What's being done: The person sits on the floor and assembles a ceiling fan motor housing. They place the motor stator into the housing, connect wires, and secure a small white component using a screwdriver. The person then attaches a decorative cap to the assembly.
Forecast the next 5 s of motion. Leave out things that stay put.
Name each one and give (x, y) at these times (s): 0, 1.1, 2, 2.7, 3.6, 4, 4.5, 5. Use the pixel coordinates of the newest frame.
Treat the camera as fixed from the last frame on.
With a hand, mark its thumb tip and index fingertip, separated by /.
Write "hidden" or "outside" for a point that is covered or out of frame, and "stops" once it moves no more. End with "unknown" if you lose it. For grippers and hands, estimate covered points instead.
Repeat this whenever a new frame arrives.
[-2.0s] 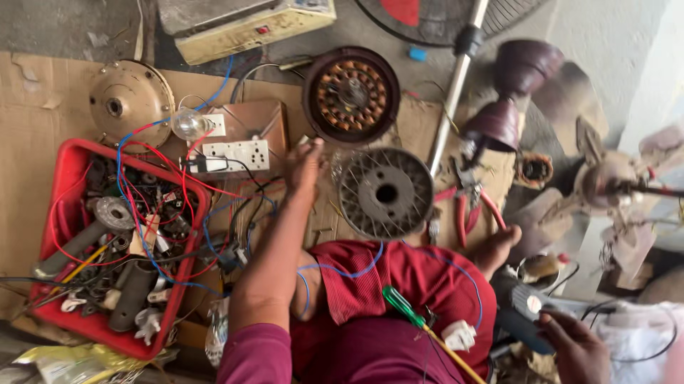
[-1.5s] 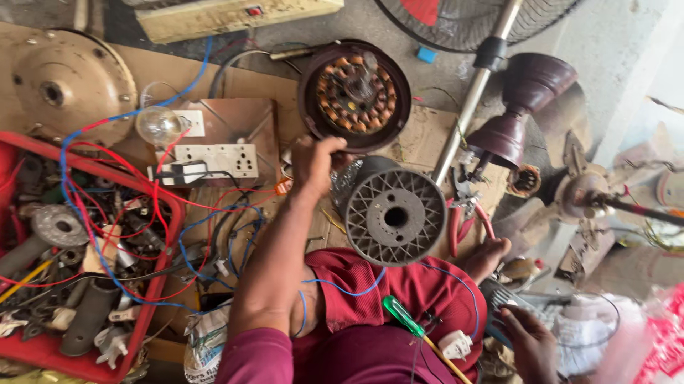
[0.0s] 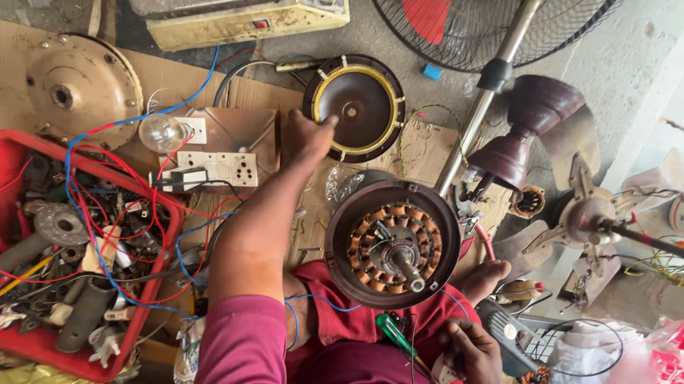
round maroon motor cover: (354, 109) outside (434, 320) (439, 277) (423, 212) (416, 209) (416, 215) (411, 214)
left hand: (337, 116)/(298, 108) (427, 366)/(436, 310) (375, 344)/(364, 324) (371, 322)/(368, 274) (385, 249)/(393, 248) (393, 251)/(398, 261) (384, 253)/(379, 269) (379, 250)/(369, 271)
right hand: (457, 328)/(448, 325) outside (516, 298)/(509, 273) (541, 249)/(524, 215) (469, 181)/(487, 143) (443, 174)/(458, 132) (448, 176)/(469, 143) (442, 178)/(461, 148)

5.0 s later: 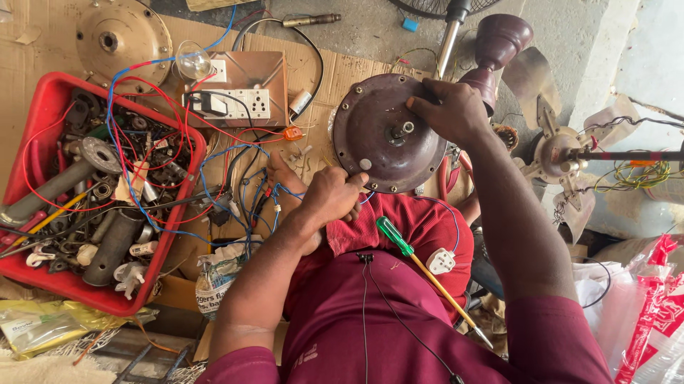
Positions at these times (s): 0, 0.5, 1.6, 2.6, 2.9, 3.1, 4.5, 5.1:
left hand: (365, 174)/(358, 198) (292, 141)/(293, 134) (335, 121)/(330, 113) (398, 114)/(341, 72) (395, 121)/(342, 73) (395, 124)/(342, 75) (357, 192)/(332, 104) (355, 181)/(336, 110)
right hand: (412, 105)/(426, 84) (567, 74)/(567, 58) (437, 135)/(436, 133) (415, 183)/(421, 153) (412, 184)/(417, 154) (420, 168)/(430, 141) (425, 122)/(428, 112) (431, 134)/(430, 124)

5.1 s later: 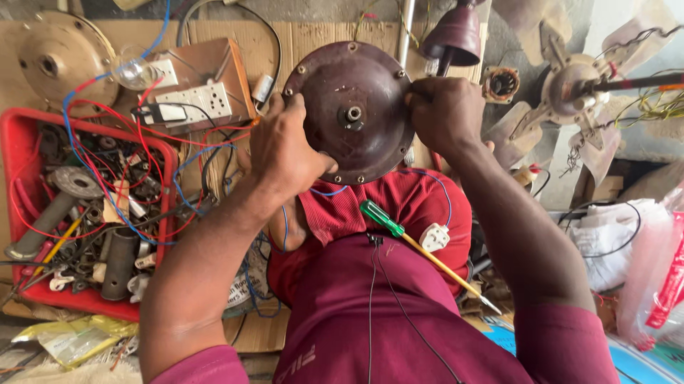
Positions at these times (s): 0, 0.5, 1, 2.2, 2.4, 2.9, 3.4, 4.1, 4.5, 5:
left hand: (333, 163)/(297, 91) (324, 163)/(297, 98) (327, 159)/(299, 95) (330, 94)/(310, 100) (331, 92)/(325, 95) (171, 132)/(179, 134) (243, 167)/(244, 168) (246, 155)/(250, 159) (251, 158)/(251, 155) (240, 154)/(236, 153)
right hand: (412, 96)/(409, 83) (409, 104)/(409, 95) (408, 108)/(406, 97) outside/(458, 38) outside (539, 76)/(520, 92) (501, 142)/(494, 144) (494, 147)/(493, 148) (488, 152)/(489, 155) (476, 155)/(478, 160)

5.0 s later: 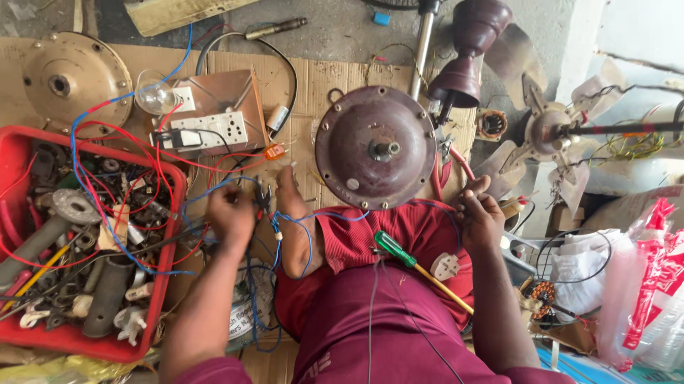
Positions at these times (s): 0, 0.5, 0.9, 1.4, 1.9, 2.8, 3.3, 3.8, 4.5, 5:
small metal screw: hidden hidden (389, 238) (415, 209) hidden hidden hidden (426, 195) hidden hidden
left hand: (245, 182)/(240, 181) (306, 253)/(297, 252) (375, 245)/(366, 241) (276, 216)/(273, 211) (253, 199)/(251, 198) (259, 180)/(256, 175) (239, 204)/(238, 198) (259, 235)/(259, 226) (295, 216)/(297, 209) (295, 195)/(298, 188)
right hand: (470, 189)/(472, 193) (398, 231)/(393, 223) (393, 246)/(386, 236) (427, 214)/(419, 199) (471, 203)/(465, 191) (462, 211)/(459, 198) (445, 201)/(446, 188) (441, 207)/(441, 200) (423, 190)/(420, 186) (413, 181)/(414, 174)

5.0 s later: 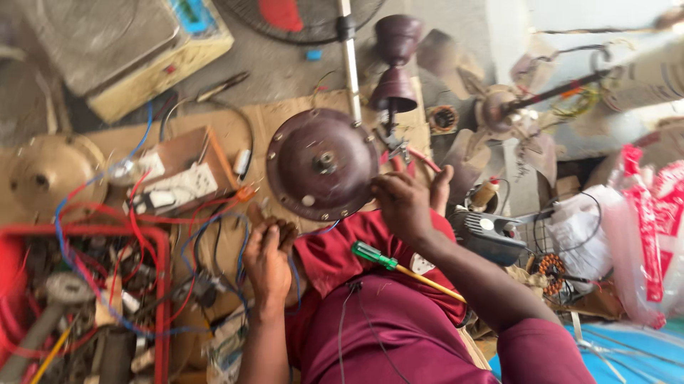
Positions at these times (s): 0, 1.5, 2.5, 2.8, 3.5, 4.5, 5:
left hand: (273, 227)/(275, 220) (262, 163)/(272, 159) (268, 164)/(266, 155) (254, 188)/(259, 180) (272, 227)/(263, 212) (285, 251)/(269, 240) (289, 261)/(269, 252)
right hand: (374, 186)/(373, 178) (378, 135)/(377, 120) (370, 131)/(367, 120) (387, 165)/(386, 151) (376, 176)/(372, 169) (415, 178)/(412, 167) (425, 201)/(420, 188)

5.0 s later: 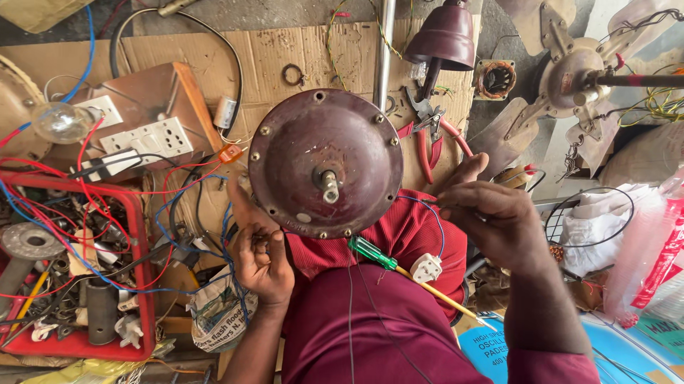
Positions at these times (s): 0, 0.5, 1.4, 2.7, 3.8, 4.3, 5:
small metal screw: hidden (395, 197) (401, 178) (401, 172) (399, 169) (396, 167) (392, 169)
left hand: (278, 236)/(256, 225) (279, 237)/(256, 226) (283, 228)/(263, 216) (282, 222)/(265, 211) (280, 220)/(262, 209) (280, 220)/(262, 207) (269, 214)/(257, 200)
right hand: (446, 216)/(444, 201) (415, 209)/(405, 198) (414, 188)/(404, 180) (413, 180)/(400, 168) (410, 178)/(400, 166) (406, 177)/(399, 165) (395, 170)/(403, 156)

